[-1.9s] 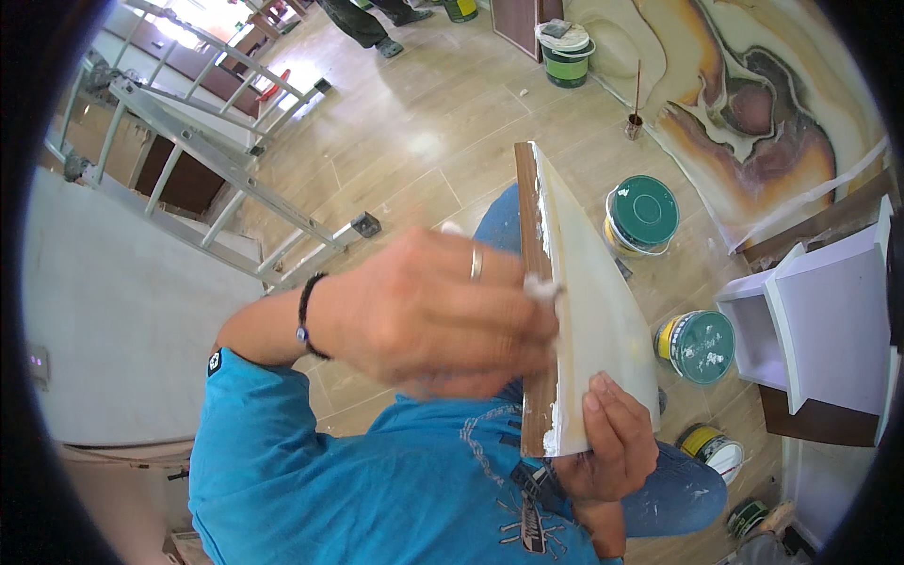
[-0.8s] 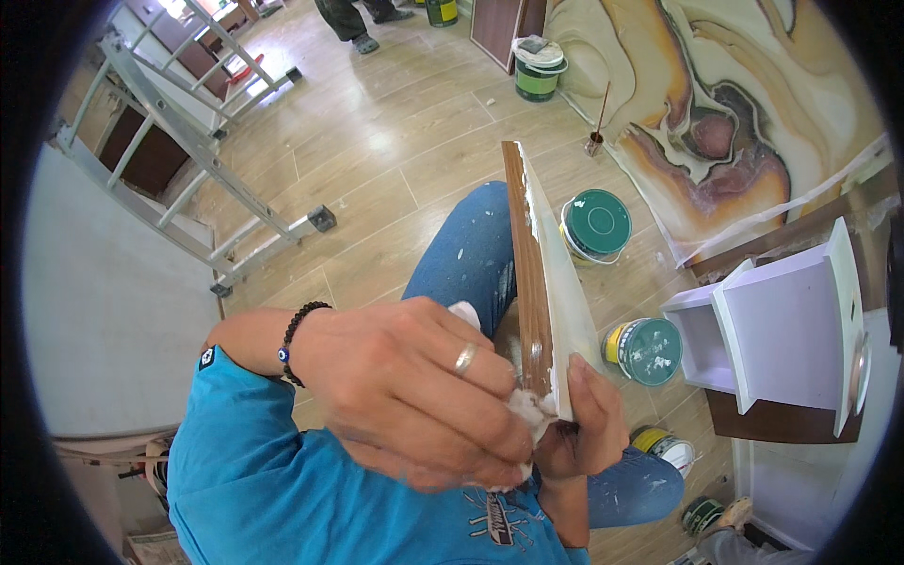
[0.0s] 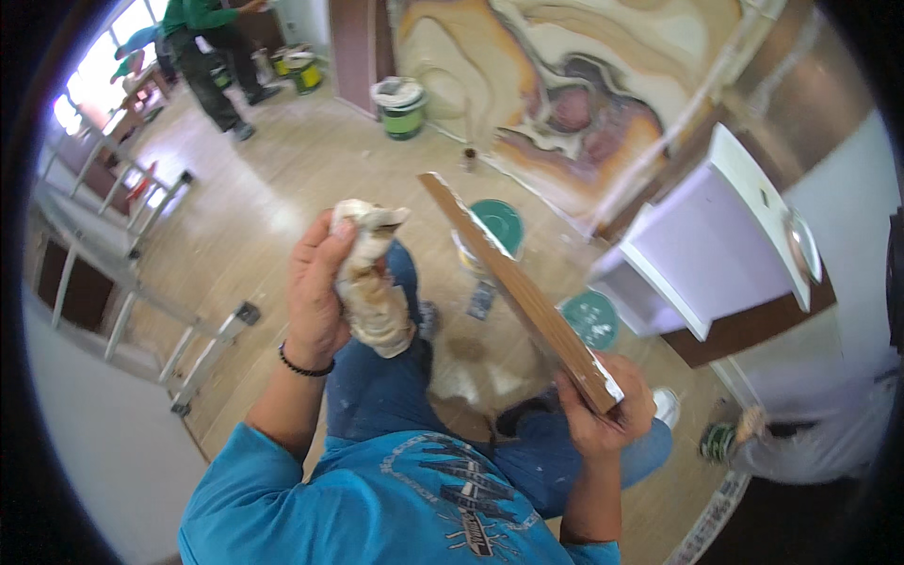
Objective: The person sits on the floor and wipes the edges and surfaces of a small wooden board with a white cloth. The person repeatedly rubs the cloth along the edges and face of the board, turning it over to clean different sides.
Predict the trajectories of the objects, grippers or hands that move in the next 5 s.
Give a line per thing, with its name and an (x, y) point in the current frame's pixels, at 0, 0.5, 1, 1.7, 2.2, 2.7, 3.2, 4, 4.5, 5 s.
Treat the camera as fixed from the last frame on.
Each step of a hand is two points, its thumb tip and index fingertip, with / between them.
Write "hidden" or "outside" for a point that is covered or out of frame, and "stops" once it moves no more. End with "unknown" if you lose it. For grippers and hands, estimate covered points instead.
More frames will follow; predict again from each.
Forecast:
brown and white wooden board: (525, 299) (562, 289) (587, 268) (625, 261) (606, 263) (598, 275) (587, 271) (578, 270) (566, 271) (501, 279)
stained white cloth: (370, 275) (429, 279) (437, 247) (421, 247) (417, 283) (415, 273) (379, 257) (365, 249) (366, 265) (301, 256)
left hand: (340, 224)/(371, 212) (402, 236)/(456, 201) (409, 173)/(463, 180) (378, 217)/(424, 217) (404, 270)/(422, 215) (416, 255)/(414, 234) (352, 242)/(370, 224) (317, 252)/(348, 226) (349, 257)/(361, 215) (248, 259)/(298, 209)
right hand: (555, 377)/(588, 358) (589, 370)/(624, 349) (628, 336)/(664, 305) (705, 314)/(731, 294) (662, 293)/(686, 263) (649, 307)/(676, 276) (633, 313)/(668, 280) (616, 315)/(662, 274) (599, 323)/(635, 292) (541, 349)/(557, 311)

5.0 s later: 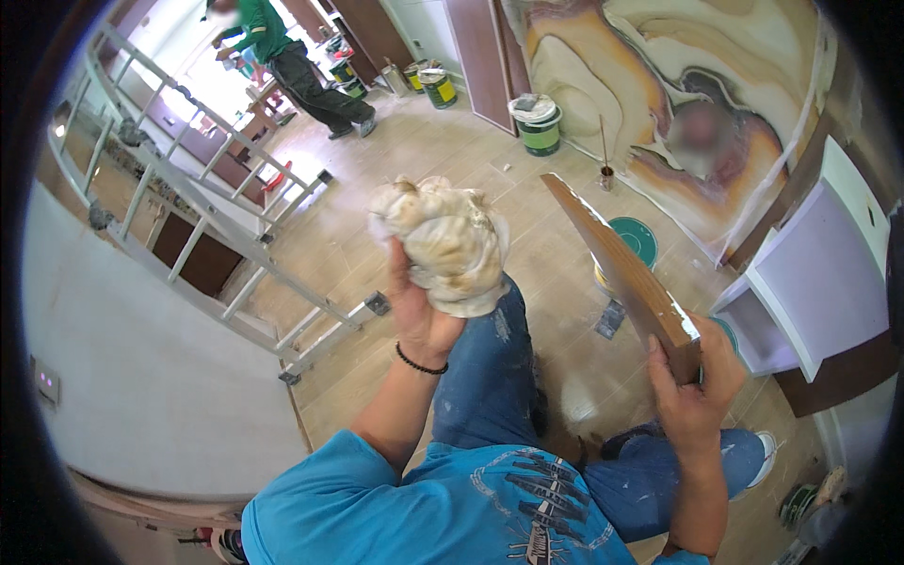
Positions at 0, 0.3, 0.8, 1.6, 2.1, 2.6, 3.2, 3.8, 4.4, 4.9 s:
brown and white wooden board: (629, 282) (649, 279) (591, 292) (565, 312) (570, 319) (568, 323) (565, 324) (568, 319) stops
stained white cloth: (445, 246) (489, 273) (472, 275) (469, 325) (465, 345) (454, 372) (457, 400) (480, 374) (480, 399) (487, 374)
left hand: (395, 242)/(445, 205) (453, 275)/(492, 246) (405, 273)/(449, 236) (495, 363)/(499, 310) (477, 362)/(500, 327) (458, 380)/(496, 356) (473, 399)/(503, 363) (499, 393)/(518, 360) (497, 419)/(524, 373) (499, 381)/(527, 348)
right hand: (657, 356)/(676, 317) (673, 343)/(693, 311) (606, 379)/(628, 334) (564, 386)/(558, 342) (561, 382)/(551, 347) (556, 381)/(545, 353) (560, 387)/(548, 357) (570, 395)/(564, 352) stops

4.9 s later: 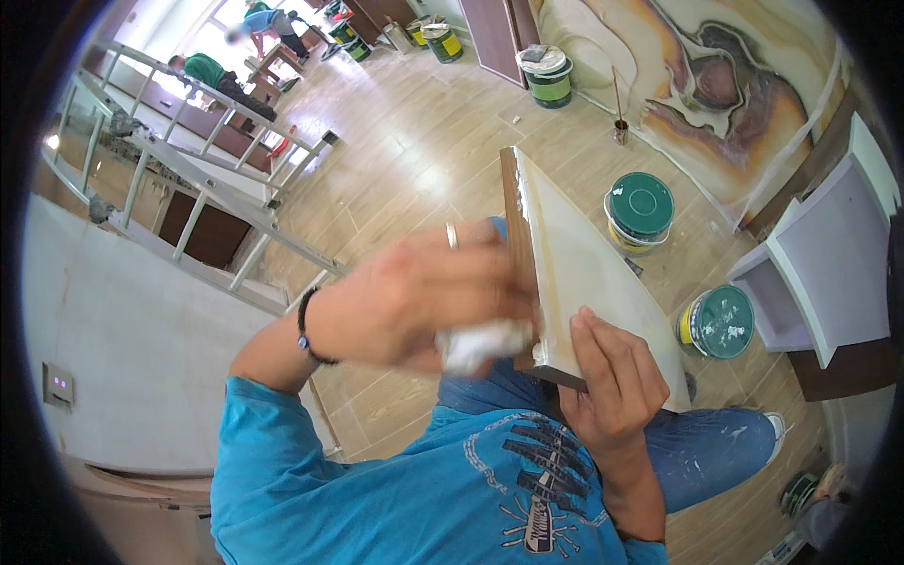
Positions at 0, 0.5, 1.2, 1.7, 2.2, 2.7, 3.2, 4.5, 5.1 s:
stained white cloth: (483, 343) (487, 313) (488, 310) (492, 317) (496, 336) (489, 370) (486, 367) (489, 299) (486, 359)
left hand: (497, 351)/(529, 315) (500, 356)/(531, 312) (505, 365)/(535, 313) (502, 363)/(539, 326) (505, 378)/(542, 331) (499, 382)/(544, 350) (502, 368)/(534, 326) (497, 348)/(535, 314) (507, 361)/(537, 319)

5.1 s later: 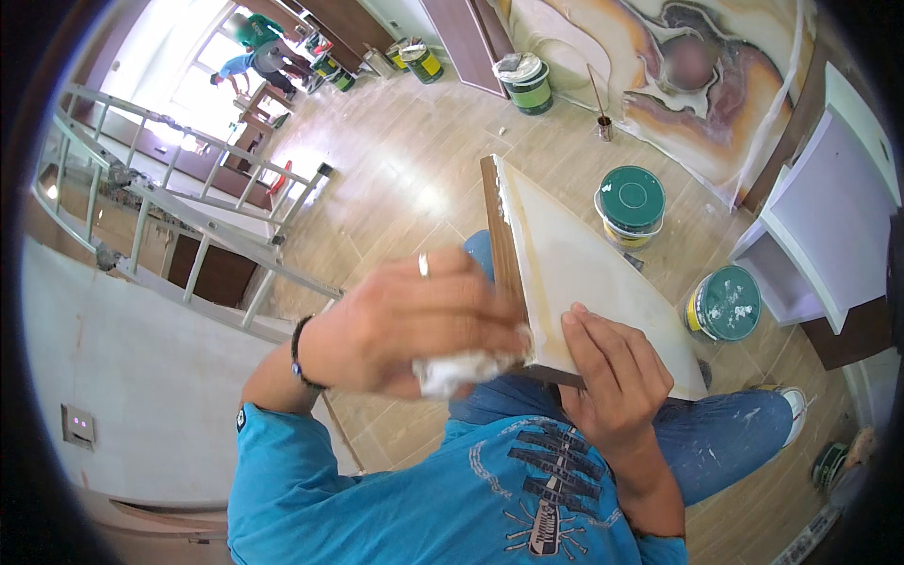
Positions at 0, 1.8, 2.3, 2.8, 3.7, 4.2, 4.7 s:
stained white cloth: (466, 369) (474, 395) (474, 340) (470, 338) (470, 361) (468, 375) (474, 370)
left hand: (488, 368)/(513, 326) (488, 378)/(527, 334) (484, 359)/(517, 316) (487, 367)/(520, 327) (493, 381)/(516, 326) (493, 395)/(520, 338) (498, 396)/(527, 336)

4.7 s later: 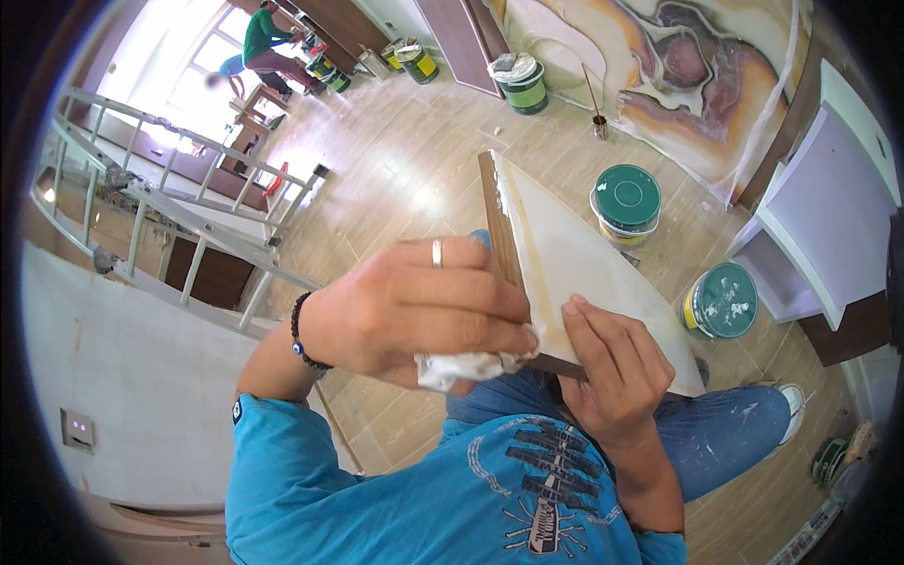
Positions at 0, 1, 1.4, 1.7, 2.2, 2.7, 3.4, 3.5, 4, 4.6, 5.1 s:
brown and white wooden board: (576, 274) (571, 275) (573, 273) (573, 274) (572, 274) (575, 272) (582, 255) (579, 253) (574, 262) (574, 264) (581, 261)
stained white cloth: (469, 367) (465, 361) (463, 377) (463, 363) (457, 352) (462, 365) (479, 339) (423, 272) (407, 277) (411, 281) (484, 358)
left hand: (493, 393)/(522, 334) (487, 377)/(516, 330) (484, 389)/(513, 342) (486, 363)/(511, 318) (486, 371)/(508, 320) (486, 389)/(512, 331) (489, 338)/(510, 303) (482, 319)/(504, 301) (476, 321)/(487, 310) (478, 328)/(510, 315) (480, 336)/(502, 294)
right hand: (573, 357)/(568, 304) (566, 360)/(563, 305) (566, 359)/(563, 305) (568, 355)/(562, 302) (569, 354)/(562, 301) (575, 348)/(567, 300) (568, 326)/(568, 271) (564, 323)/(564, 266) (558, 325)/(555, 273) (560, 320)/(554, 276) (558, 321)/(559, 268)

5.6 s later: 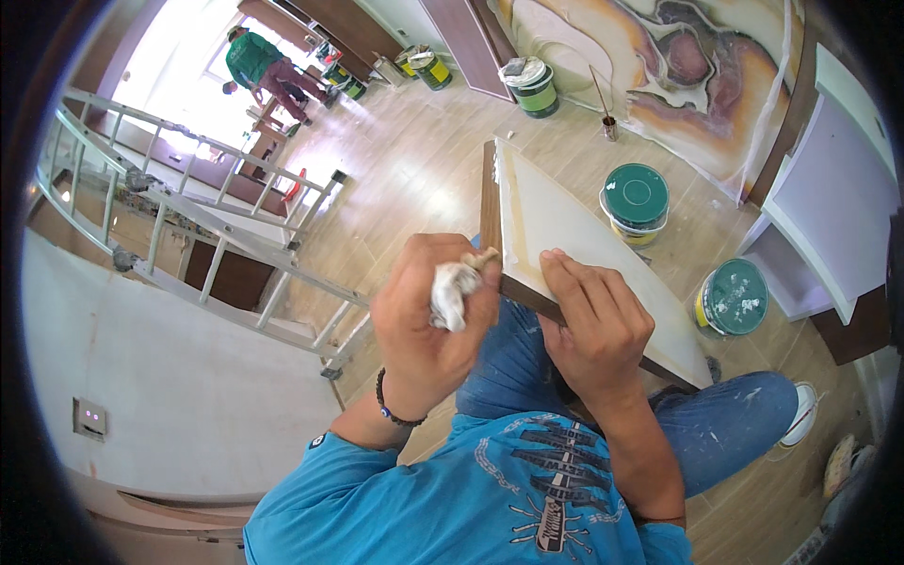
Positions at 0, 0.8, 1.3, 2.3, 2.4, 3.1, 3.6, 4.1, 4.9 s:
brown and white wooden board: (572, 247) (570, 250) (566, 257) (564, 263) (570, 266) (630, 294) (595, 314) (610, 311) (616, 314)
stained white cloth: (458, 287) (493, 335) (433, 294) (469, 243) (463, 197) (520, 203) (491, 284) (481, 234) (496, 262)
left hand: (496, 285)/(477, 254) (491, 308)/(496, 281) (464, 295)/(474, 266) (482, 255)/(494, 235) (480, 207)/(486, 192) (539, 207)/(542, 184) (498, 269)/(519, 249) (492, 248)/(514, 218) (503, 280)/(533, 259)
right hand: (551, 301)/(547, 252) (546, 302)/(542, 256) (563, 321)/(555, 278) (582, 338)/(576, 297) (585, 342)/(588, 297) (653, 391)/(681, 360) (618, 411)/(615, 384) (625, 402)/(621, 382) (618, 399)/(614, 379)

